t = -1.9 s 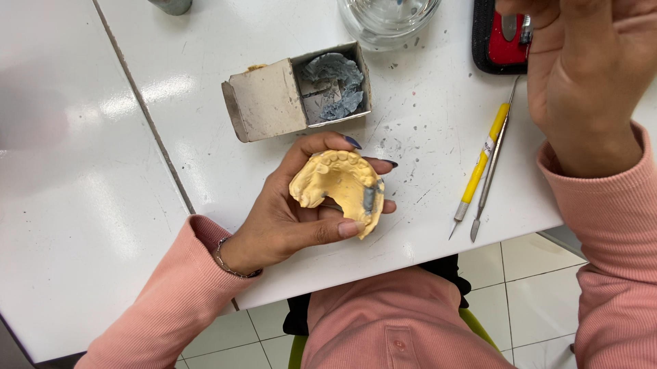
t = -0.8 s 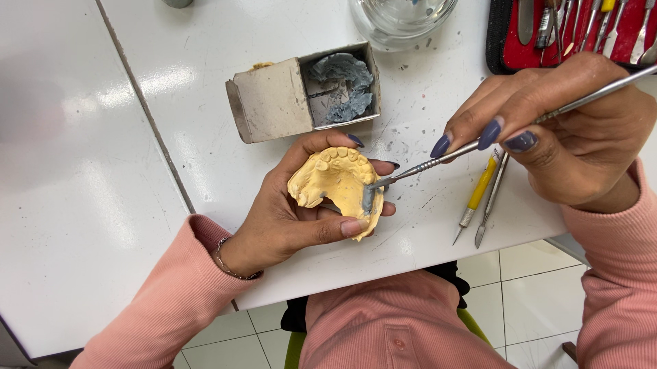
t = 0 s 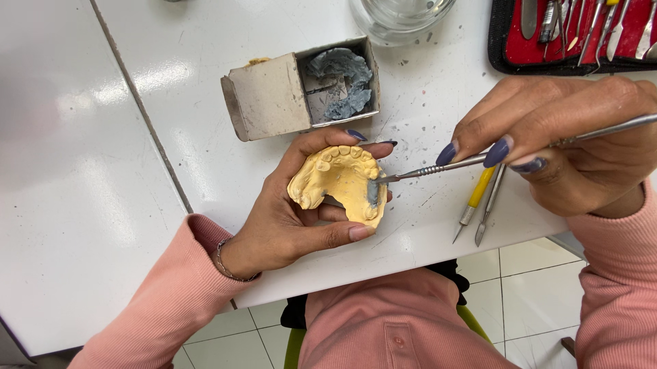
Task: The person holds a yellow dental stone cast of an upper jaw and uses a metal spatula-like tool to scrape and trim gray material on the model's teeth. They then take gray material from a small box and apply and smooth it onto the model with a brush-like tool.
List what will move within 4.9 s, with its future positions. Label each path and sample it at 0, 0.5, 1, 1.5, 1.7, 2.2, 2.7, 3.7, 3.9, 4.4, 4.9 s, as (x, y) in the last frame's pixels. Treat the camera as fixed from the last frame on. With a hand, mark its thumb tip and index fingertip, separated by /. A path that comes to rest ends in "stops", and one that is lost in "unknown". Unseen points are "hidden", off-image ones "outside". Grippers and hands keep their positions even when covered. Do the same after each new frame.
yellow dental stone cast: (340, 181) (340, 182) (337, 183) (335, 183) (335, 183) (333, 183) (336, 182) (344, 190) (344, 190) (347, 197) (347, 198)
metal wax spatula with ridged grip: (518, 150) (520, 153) (520, 155) (520, 155) (520, 155) (519, 157) (522, 163) (518, 233) (518, 235) (508, 95) (512, 104)
left hand: (362, 227)/(354, 139) (357, 230)/(354, 138) (353, 230)/(350, 140) (352, 230)/(347, 140) (352, 229)/(347, 140) (348, 230)/(343, 141) (357, 230)/(350, 131) (372, 238)/(364, 144) (370, 237)/(364, 143) (353, 247)/(368, 154) (352, 255)/(372, 149)
right hand: (519, 148)/(521, 131) (521, 156)/(520, 135) (528, 156)/(526, 136) (514, 152)/(519, 139) (513, 155)/(522, 139) (500, 159)/(505, 144) (506, 165)/(511, 154) (465, 252)/(479, 215) (466, 251)/(482, 213) (532, 95)/(515, 89) (515, 112)/(505, 97)

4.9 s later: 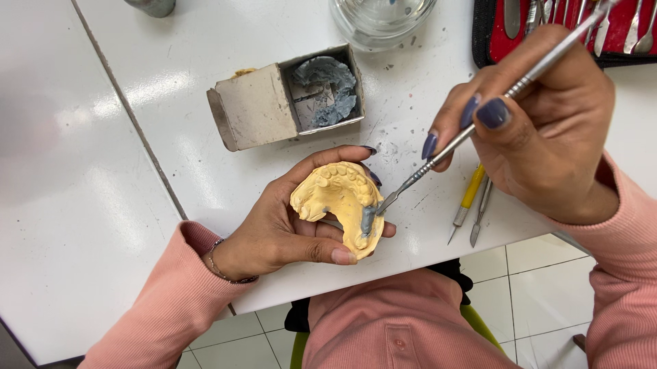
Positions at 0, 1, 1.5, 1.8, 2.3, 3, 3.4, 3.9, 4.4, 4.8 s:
metal wax spatula with ridged grip: (498, 103) (494, 101) (509, 111) (516, 179) (517, 191) (518, 193) (517, 195) (519, 197) (519, 203) (519, 206)
left hand: (346, 258)/(365, 151) (344, 254)/(356, 148) (344, 254)/(353, 148) (345, 252)/(352, 147) (344, 255)/(353, 154) (343, 254)/(353, 159) stops
right hand: (499, 111)/(492, 96) (496, 109)/(486, 97) (515, 120)/(507, 94) (532, 184)/(523, 151) (515, 206)/(519, 207) (516, 208)/(518, 202) (508, 209)/(522, 214) (515, 215)/(516, 216) (519, 228)/(522, 216) (524, 227)/(520, 215)

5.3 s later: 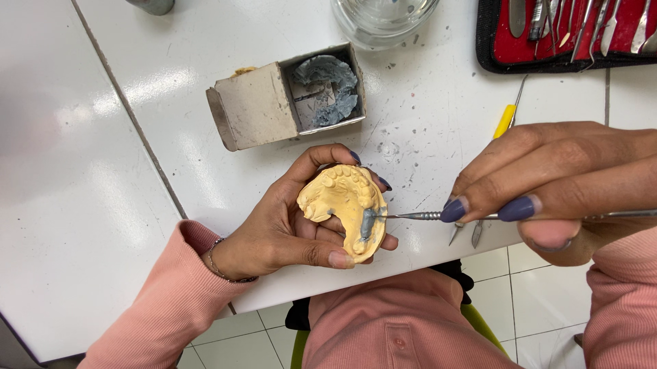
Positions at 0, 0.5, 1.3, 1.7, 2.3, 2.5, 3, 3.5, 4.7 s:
yellow dental stone cast: (345, 204) (345, 204) (330, 221) (324, 203) (318, 192) (327, 195) (328, 186) (330, 187) (334, 197)
metal wax spatula with ridged grip: (524, 215) (523, 215) hidden hidden (424, 97) (420, 95) (415, 91) (416, 91) (431, 78)
small gray wax lump: hidden hidden (372, 187) (372, 187) (372, 187) (372, 187) (372, 187) (371, 186) (375, 168)
left hand: (345, 259)/(356, 160) (345, 259)/(357, 161) (331, 287)/(349, 169) (354, 254)/(308, 167) (352, 236)/(296, 162) (356, 243)/(314, 160) (363, 233)/(318, 144) (363, 234)/(321, 146) (366, 246)/(322, 156)
right hand: (543, 234)/(522, 219) (554, 232)/(526, 218) (600, 17)/(565, 40) (557, 9)/(534, 31) (417, 119)/(414, 88) (413, 119)/(410, 89) (407, 112)/(410, 88) (409, 115)/(413, 89) (421, 89)/(432, 61)

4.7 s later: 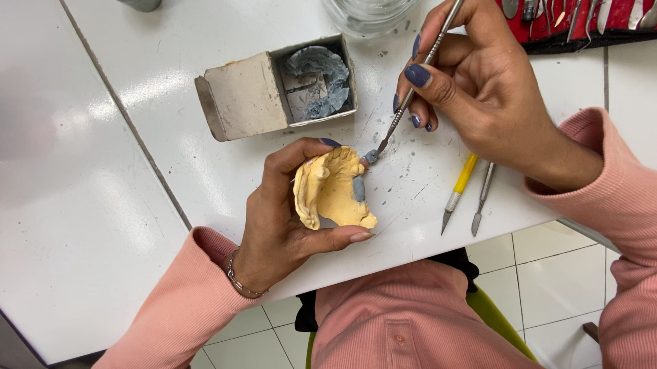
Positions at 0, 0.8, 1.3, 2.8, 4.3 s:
metal wax spatula with ridged grip: (426, 64) (416, 68) (409, 79) (411, 79) hidden
small gray wax lump: (372, 157) (371, 163) (376, 172) stops
right hand: (417, 75)/(427, 46) (408, 83)/(414, 59) (402, 96)/(407, 73) (404, 93)/(407, 74) outside

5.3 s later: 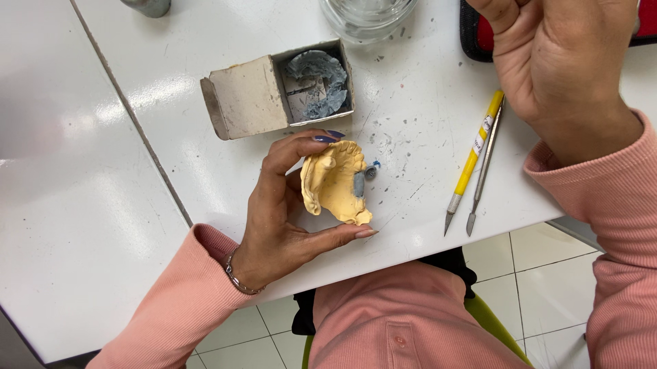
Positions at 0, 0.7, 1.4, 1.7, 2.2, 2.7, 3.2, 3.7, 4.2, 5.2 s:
yellow dental stone cast: (336, 182) (324, 172) (332, 178) (332, 179) (332, 180) (332, 180) (332, 180) (331, 181) (326, 179) (345, 208)
metal wax spatula with ridged grip: hidden (425, 68) (463, 92) (465, 99) (464, 112) (467, 115) (476, 127) (471, 131) (482, 83) (415, 90)
left hand: (366, 232)/(323, 147) (362, 214)/(312, 138) (368, 217)/(325, 140) (368, 219)/(326, 142) (368, 220)/(327, 143) (368, 221)/(327, 144) (367, 221)/(326, 143) (367, 222)/(325, 143) (364, 220)/(316, 139) (376, 248)/(345, 170)
right hand: outside (427, 89)/(415, 68) (410, 143)/(410, 117) (405, 148)/(409, 126) (401, 156)/(404, 136) (405, 158)/(407, 135) (403, 162)/(410, 143) (402, 164)/(411, 147) (426, 128)/(436, 99) (397, 120)/(399, 103)

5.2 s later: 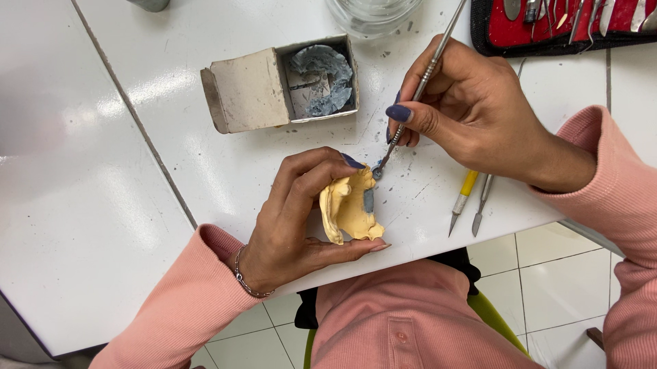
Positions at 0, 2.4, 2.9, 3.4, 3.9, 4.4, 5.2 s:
yellow dental stone cast: (350, 205) (326, 182) (329, 182) (330, 183) stops
metal wax spatula with ridged grip: (423, 84) hidden hidden hidden (479, 86) (499, 109) (504, 130)
left hand: (381, 245)/(350, 167) (368, 230)/(315, 145) (368, 233)/(318, 146) (368, 233)/(320, 146) (368, 233)/(317, 146) (370, 234)/(319, 148) (370, 232)/(322, 147)

